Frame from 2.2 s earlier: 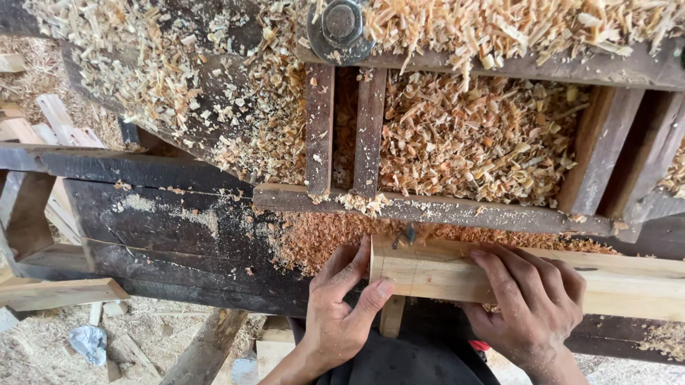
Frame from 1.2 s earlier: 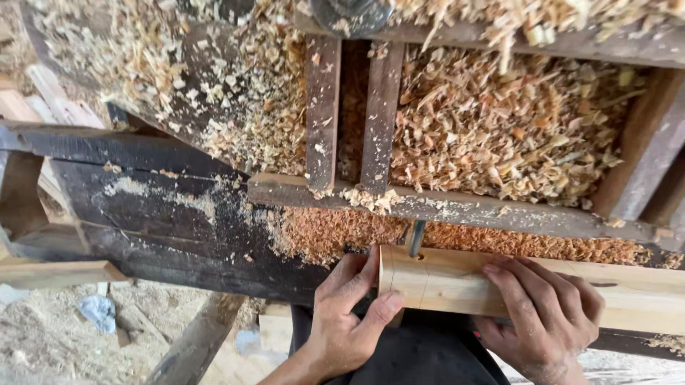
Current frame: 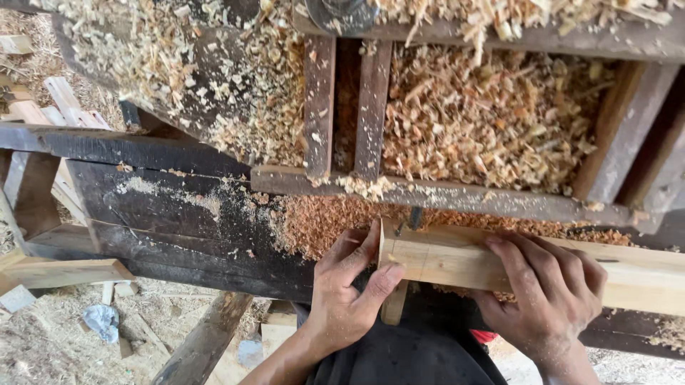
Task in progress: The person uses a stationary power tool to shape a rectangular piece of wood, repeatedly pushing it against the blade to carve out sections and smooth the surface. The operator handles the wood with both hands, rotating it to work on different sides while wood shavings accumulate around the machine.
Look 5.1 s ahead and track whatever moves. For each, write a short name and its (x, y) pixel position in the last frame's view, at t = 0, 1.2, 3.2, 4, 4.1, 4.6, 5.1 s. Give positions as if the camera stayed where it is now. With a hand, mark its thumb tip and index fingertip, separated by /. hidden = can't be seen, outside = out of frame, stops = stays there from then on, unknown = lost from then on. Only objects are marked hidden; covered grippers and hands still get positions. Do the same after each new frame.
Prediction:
pale rectangular wooden beam: (539, 267) (539, 268) (496, 254) (555, 285) (553, 297) (545, 288) (552, 288)
left hand: (396, 271)/(382, 226) (410, 281)/(389, 235) (418, 269)/(405, 246) (402, 276)/(389, 234) (398, 276)/(385, 230) (392, 276)/(380, 233) (392, 261)/(381, 222)

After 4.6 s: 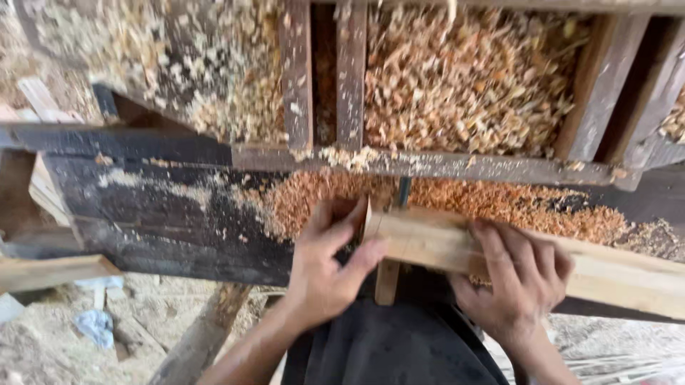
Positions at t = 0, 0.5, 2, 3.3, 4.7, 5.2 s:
pale rectangular wooden beam: (531, 261) (537, 260) (414, 275) (410, 254) (418, 254) (420, 246)
left hand: (382, 258)/(368, 216) (381, 243)/(368, 205) (313, 296)/(247, 233) (315, 259)/(320, 224) (323, 263)/(329, 224) (321, 251)/(330, 215)
right hand: (465, 263)/(479, 228) (455, 257)/(477, 227) (485, 296)/(503, 254) (463, 261)/(488, 231) (469, 262)/(496, 228) (479, 253)/(499, 225)

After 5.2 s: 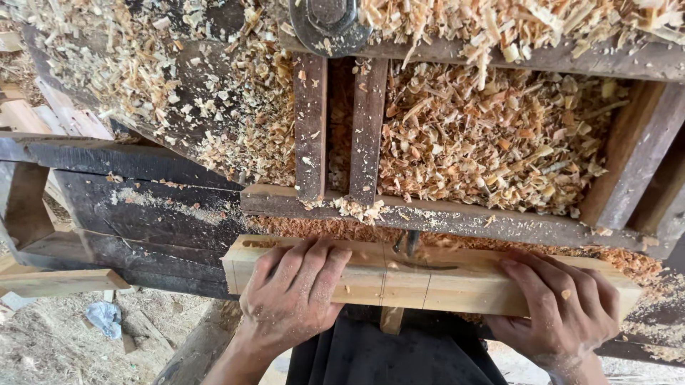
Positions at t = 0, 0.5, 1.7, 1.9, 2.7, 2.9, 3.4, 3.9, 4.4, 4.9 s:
pale rectangular wooden beam: (430, 277) (441, 260) (442, 274) (445, 266) (454, 282) (454, 283) (458, 281) (461, 265) (444, 278) (439, 264)
left hand: (329, 276)/(340, 241) (347, 271)/(337, 235) (340, 274)/(347, 239) (341, 266)/(346, 232) (354, 289)/(355, 253) (351, 287)/(355, 251) (352, 282)/(361, 247) (354, 267)/(358, 231) (354, 283)/(352, 242) (349, 268)/(354, 230)
right hand: (492, 285)/(515, 258) (506, 259)/(523, 225) (495, 284)/(524, 255) (507, 275)/(531, 246) (509, 290)/(532, 256) (510, 289)/(535, 259) (513, 287)/(539, 259) (515, 274)/(548, 238) (506, 267)/(525, 237) (500, 271)/(527, 248)

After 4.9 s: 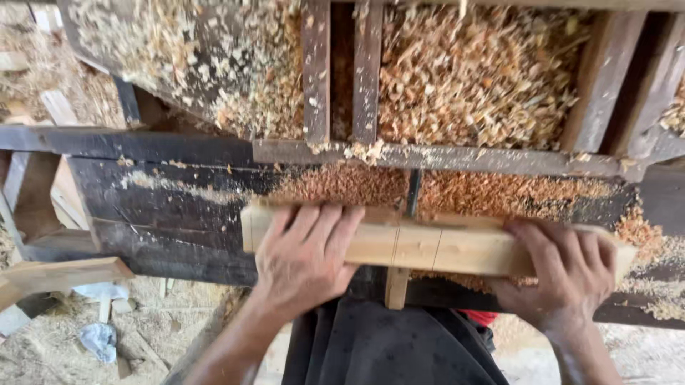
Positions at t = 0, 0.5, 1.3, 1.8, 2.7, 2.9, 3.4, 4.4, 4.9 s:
pale rectangular wooden beam: (437, 244) (430, 237) (439, 247) (414, 235) (439, 242) (434, 234) (442, 279) (423, 235) (321, 256)
left hand: (351, 250)/(354, 210) (348, 235)/(356, 191) (349, 249)/(353, 201) (335, 240)/(327, 204) (354, 243)/(355, 204) (346, 254)/(342, 208) (349, 276)/(353, 260) (330, 243)/(331, 202) (271, 273)/(249, 223)
right hand: (496, 253)/(520, 226) (502, 256)/(516, 226) (498, 259)/(512, 220) (480, 251)/(497, 219) (500, 258)/(520, 224) (496, 242)/(513, 208) (486, 296)/(514, 273) (481, 253)/(499, 220) (489, 287)/(489, 272)

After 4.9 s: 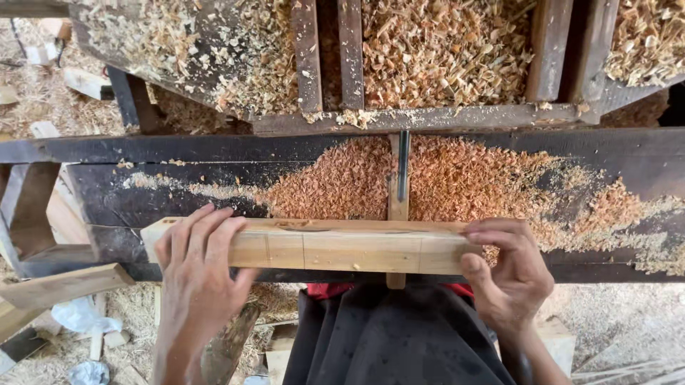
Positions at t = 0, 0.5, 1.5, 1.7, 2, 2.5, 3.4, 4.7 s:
pale rectangular wooden beam: (321, 245) (272, 238) (295, 263) (389, 347) (137, 297) (431, 298) (635, 219) (508, 243)
left hand: (273, 269)/(249, 221) (347, 277)/(315, 218) (351, 311)/(308, 238) (356, 384)/(377, 259) outside/(256, 280) (285, 289)/(282, 251) (351, 301)/(346, 270) (336, 272)/(334, 226)
right hand: (482, 255)/(482, 244) (487, 248)/(453, 249) (419, 315)/(456, 249) outside outside/(478, 353) (494, 353)/(500, 298) (632, 263)/outside (464, 281)/(506, 215)

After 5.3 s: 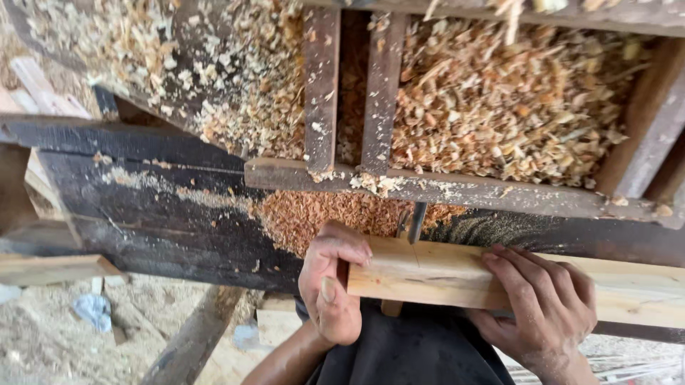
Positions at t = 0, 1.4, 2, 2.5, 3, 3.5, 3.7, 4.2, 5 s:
pale rectangular wooden beam: (522, 281) (547, 260) (536, 274) (534, 267) (537, 252) (537, 273) (537, 272) (532, 263) (540, 276)
left hand: (327, 287)/(357, 259) (325, 229)/(357, 230) (339, 252)/(362, 252) (338, 248)/(365, 246) (335, 228)/(362, 224) (345, 252)/(369, 249) (346, 251)/(370, 250) (345, 242)/(368, 238) (355, 251)/(374, 250)
right hand: (469, 289)/(492, 251) (472, 263)/(504, 226) (486, 284)/(501, 243) (478, 278)/(506, 240) (485, 257)/(513, 225) (498, 277)/(506, 240) (494, 279)/(507, 243) (489, 272)/(513, 240) (503, 282)/(514, 245)

